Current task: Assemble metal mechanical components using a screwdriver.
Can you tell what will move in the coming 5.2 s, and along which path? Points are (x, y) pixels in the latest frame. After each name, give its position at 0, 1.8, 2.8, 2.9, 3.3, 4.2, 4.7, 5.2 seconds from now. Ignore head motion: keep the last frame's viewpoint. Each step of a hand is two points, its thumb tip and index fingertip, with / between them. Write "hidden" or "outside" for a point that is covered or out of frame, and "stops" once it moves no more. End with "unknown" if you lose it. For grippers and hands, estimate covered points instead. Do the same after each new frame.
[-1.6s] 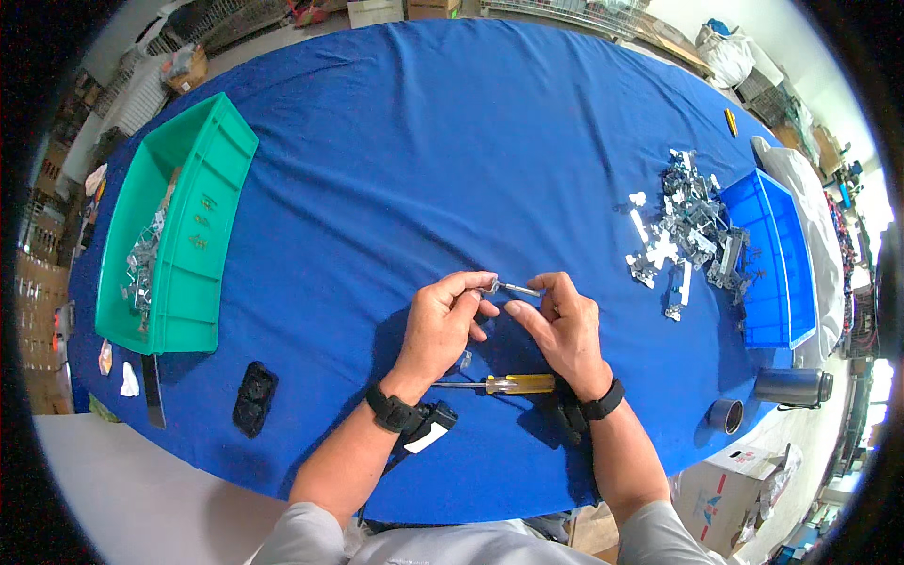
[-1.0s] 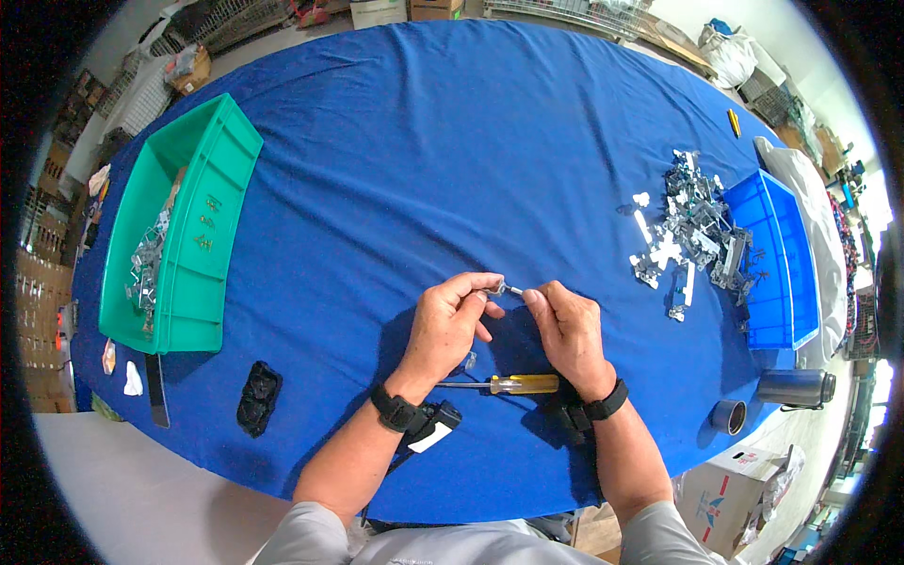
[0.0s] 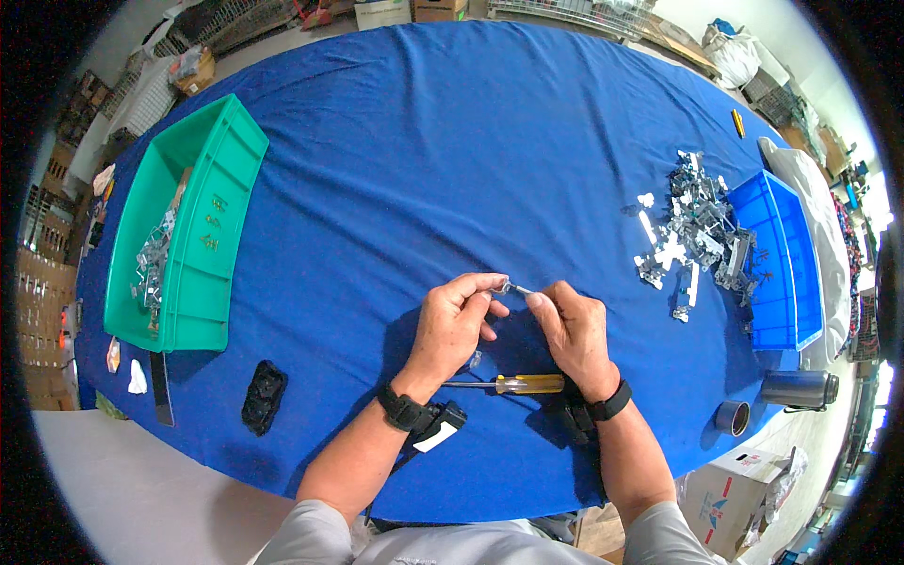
silver metal bracket: (496, 291) (480, 305) (457, 278) (453, 283) (457, 285) (436, 280) (450, 283) (466, 290)
slim metal screwdriver bit: (527, 292) (536, 285) (512, 324) (508, 330) (509, 325) (478, 336) (515, 299) (510, 299)
left hand: (489, 290)/(505, 280) (489, 290)/(504, 263) (465, 265)/(464, 244) (453, 262)/(460, 245) (455, 266)/(463, 247) (427, 258)/(438, 234) (475, 278)/(466, 253) (486, 285)/(478, 266)
right hand: (532, 300)/(545, 304) (542, 289)/(549, 302) (512, 332)/(525, 326) (508, 337)/(522, 333) (511, 323)/(526, 334) (502, 346)/(497, 331) (524, 308)/(531, 304) (516, 315)/(524, 308)

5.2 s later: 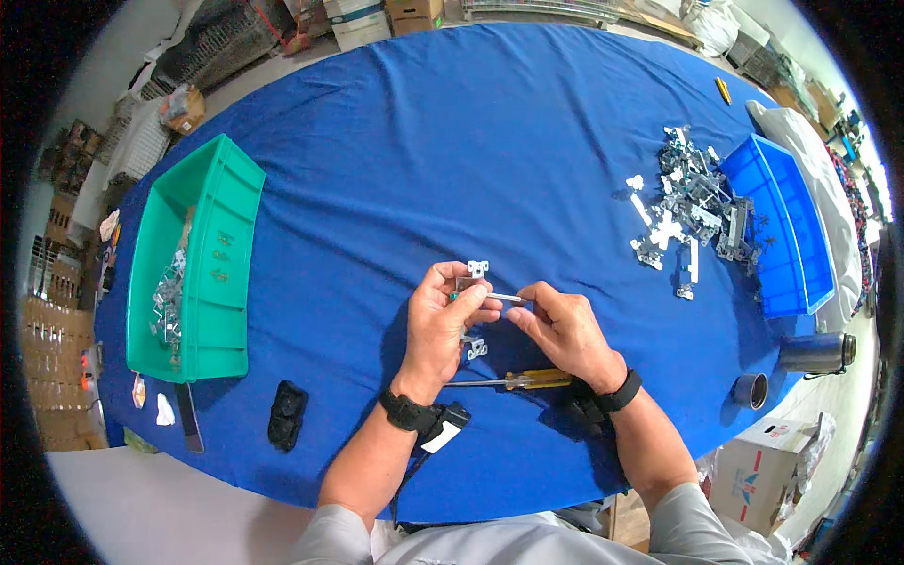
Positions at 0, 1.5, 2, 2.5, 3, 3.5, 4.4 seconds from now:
silver metal bracket: (465, 294) (484, 297) (479, 303) (483, 303) stops
slim metal screwdriver bit: (508, 298) (528, 284) (521, 290) (520, 293) (521, 293) (517, 291) (526, 291)
left hand: (483, 287)/(474, 270) (488, 295)/(490, 286) (489, 300)/(490, 281) (493, 302)/(494, 285) stops
right hand: (515, 313)/(523, 305) (536, 293)/(542, 290) (533, 291)/(542, 298) (524, 296)/(540, 293) (523, 297)/(540, 289) (524, 298)/(540, 294) (525, 297)/(542, 297)

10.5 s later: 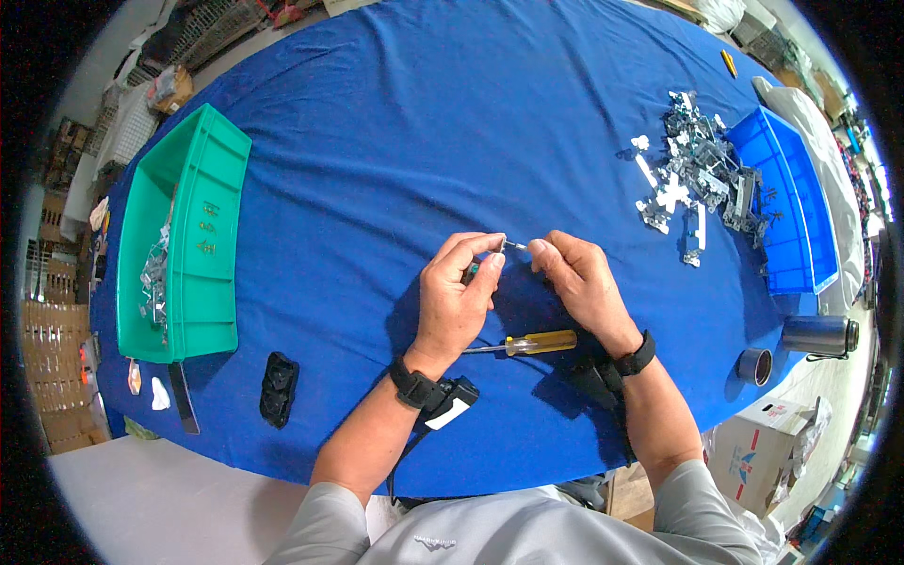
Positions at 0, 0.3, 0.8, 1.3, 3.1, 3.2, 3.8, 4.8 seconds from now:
silver metal bracket: (479, 263) (478, 262) (478, 262) (477, 262) (491, 273) (494, 271) (256, 226) hidden
slim metal screwdriver bit: (524, 247) (525, 249) (522, 248) (521, 248) (555, 229) (561, 227) (572, 230) (576, 241)
right hand: (530, 249)/(538, 264) (530, 249)/(537, 265) (526, 253)/(532, 260) (529, 250)/(536, 264) (561, 233)/(579, 242) (565, 230)/(584, 239) (577, 236)/(602, 230) (586, 250)/(592, 242)

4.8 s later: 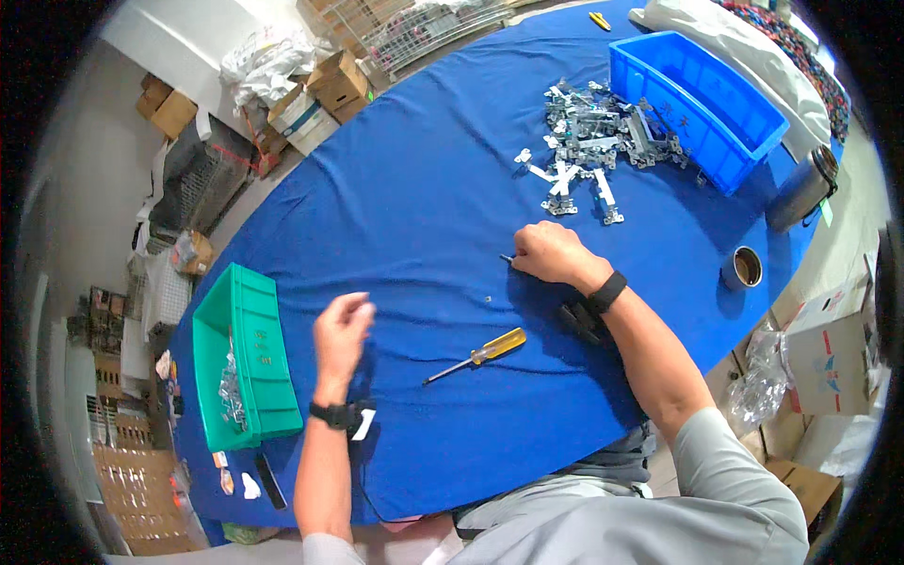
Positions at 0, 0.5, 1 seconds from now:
slim metal screwdriver bit: (510, 260) (482, 295) (482, 295)
left hand: (364, 308)/(360, 297) (408, 295)/(410, 292) (401, 297)/(404, 297)
right hand: (519, 262)/(525, 254) (493, 294)/(493, 290) (599, 97)/(607, 96)

